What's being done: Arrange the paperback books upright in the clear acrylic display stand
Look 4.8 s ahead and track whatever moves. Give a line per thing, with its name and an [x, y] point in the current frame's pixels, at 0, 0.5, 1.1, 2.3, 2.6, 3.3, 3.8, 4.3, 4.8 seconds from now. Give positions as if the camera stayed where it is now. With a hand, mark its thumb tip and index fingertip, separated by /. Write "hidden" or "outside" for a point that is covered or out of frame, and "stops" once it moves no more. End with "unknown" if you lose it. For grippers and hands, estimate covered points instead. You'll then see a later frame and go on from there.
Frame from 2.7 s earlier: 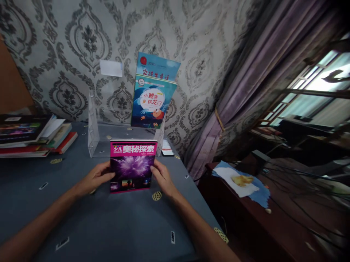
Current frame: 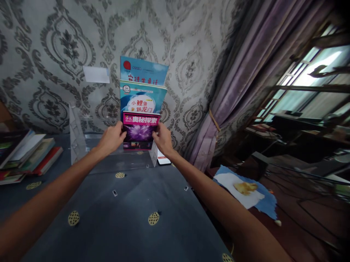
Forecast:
dark navy military and sports book: [8, 144] [8, 144] [8, 144] [8, 144] [8, 144] outside outside [76, 230] [108, 214]
left hand: [124, 132]/[124, 129] [125, 133]/[122, 133] [126, 135]/[124, 136] [126, 141]/[124, 138] [93, 152]/[93, 148] outside [10, 206]/[29, 183] [89, 245]/[104, 217] [104, 211]/[103, 203]
right hand: [154, 132]/[152, 126] [154, 132]/[160, 124] [154, 134]/[156, 129] [154, 140]/[156, 136] [149, 161]/[149, 156] [135, 183]/[133, 183] [134, 185]/[131, 185] [132, 188]/[129, 187] [111, 194]/[99, 194]

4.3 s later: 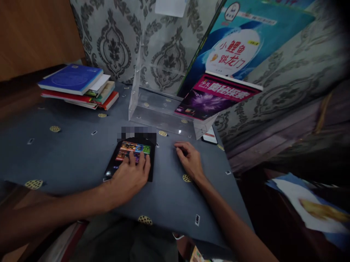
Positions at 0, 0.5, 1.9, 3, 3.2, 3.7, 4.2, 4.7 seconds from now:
dark navy military and sports book: [132, 156] [156, 157] [160, 158] [155, 157] stops
left hand: [138, 169]/[148, 158] [150, 154]/[148, 149] [156, 159]/[173, 169] [152, 155]/[162, 155] [152, 155]/[162, 155] [154, 154]/[160, 152] [150, 146]/[153, 139] [147, 136]/[148, 126]
right hand: [176, 148]/[172, 146] [158, 144]/[148, 141] [170, 147]/[166, 138] [151, 196]/[143, 192] [165, 200]/[157, 197] [169, 183]/[162, 179] [166, 146]/[165, 140] [167, 147]/[166, 140]

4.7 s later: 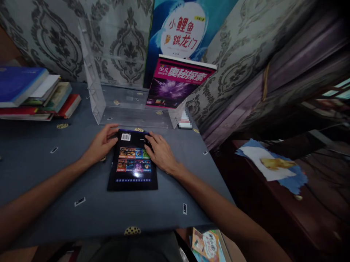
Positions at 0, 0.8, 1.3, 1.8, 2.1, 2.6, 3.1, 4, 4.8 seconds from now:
dark navy military and sports book: [134, 159] [132, 155] [139, 129] [136, 164] [136, 167] stops
left hand: [120, 139]/[120, 128] [122, 136]/[124, 133] [120, 124]/[125, 109] [111, 169]/[123, 173] [109, 175]/[127, 175] [119, 166]/[126, 158] [119, 166]/[125, 158] [119, 167]/[124, 159] [118, 171]/[125, 156]
right hand: [145, 145]/[144, 137] [146, 143]/[147, 140] [157, 126]/[159, 122] [161, 172]/[153, 172] [159, 177]/[149, 177] [131, 159]/[116, 145] [136, 153]/[134, 138] [160, 197]/[148, 188] [151, 178]/[142, 172]

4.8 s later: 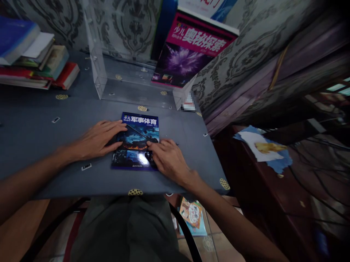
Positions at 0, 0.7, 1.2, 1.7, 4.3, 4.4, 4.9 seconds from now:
dark navy military and sports book: [137, 140] [137, 140] [137, 140] [138, 141] [172, 91] [173, 90] [184, 67]
left hand: [122, 143]/[128, 131] [118, 150]/[127, 133] [119, 150]/[126, 134] [124, 132]/[124, 118] [159, 86]/[161, 81] [160, 85]/[162, 80] [171, 63]/[173, 58]
right hand: [154, 151]/[144, 147] [140, 178]/[134, 179] [157, 163]/[152, 158] [149, 145]/[148, 136] [192, 98]/[182, 98] [193, 97]/[182, 97] [206, 72]/[194, 75]

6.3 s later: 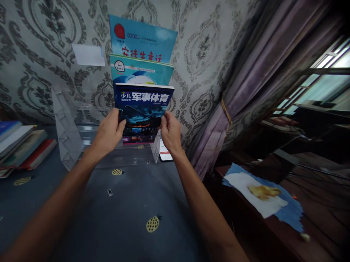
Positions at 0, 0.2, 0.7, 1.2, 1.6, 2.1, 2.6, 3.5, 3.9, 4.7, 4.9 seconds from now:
dark navy military and sports book: [142, 111] [141, 113] [141, 122] [141, 123] [141, 122] [141, 124] [142, 123] [142, 123] [141, 124] [140, 127] [140, 127]
royal blue book with circular text design: [7, 129] [7, 129] [7, 129] [7, 129] [7, 129] [7, 129] [7, 129] [7, 129] [7, 129] outside outside
left hand: [125, 122]/[123, 120] [125, 124]/[123, 120] [126, 128]/[123, 122] [124, 128]/[125, 124] [125, 128]/[125, 124] [125, 127]/[125, 124] [124, 128]/[123, 124] [124, 124]/[120, 123] [122, 125]/[118, 124] outside outside
right hand: [162, 115]/[156, 116] [160, 117]/[156, 119] [158, 124]/[156, 119] [158, 124]/[156, 118] [158, 123]/[156, 121] [159, 123]/[156, 121] [159, 122]/[157, 122] [160, 121]/[159, 118] [159, 119]/[161, 113] [157, 128]/[168, 117] [158, 135]/[169, 124]

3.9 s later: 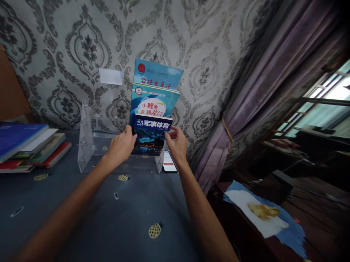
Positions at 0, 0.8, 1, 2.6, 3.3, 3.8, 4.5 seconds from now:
royal blue book with circular text design: [16, 138] outside outside [77, 215] [98, 215] [102, 213] [101, 212]
left hand: [135, 135]/[131, 133] [32, 151]/[18, 141] [6, 155]/outside [67, 200]/[60, 191] [113, 219]/[117, 202] [89, 207]/[93, 194] [99, 215]/[110, 201]
right hand: [166, 133]/[168, 128] [164, 140]/[174, 132] [164, 146]/[174, 138] [129, 207]/[124, 207] [115, 218]/[113, 198] [83, 223]/[89, 199] [121, 210]/[122, 193]

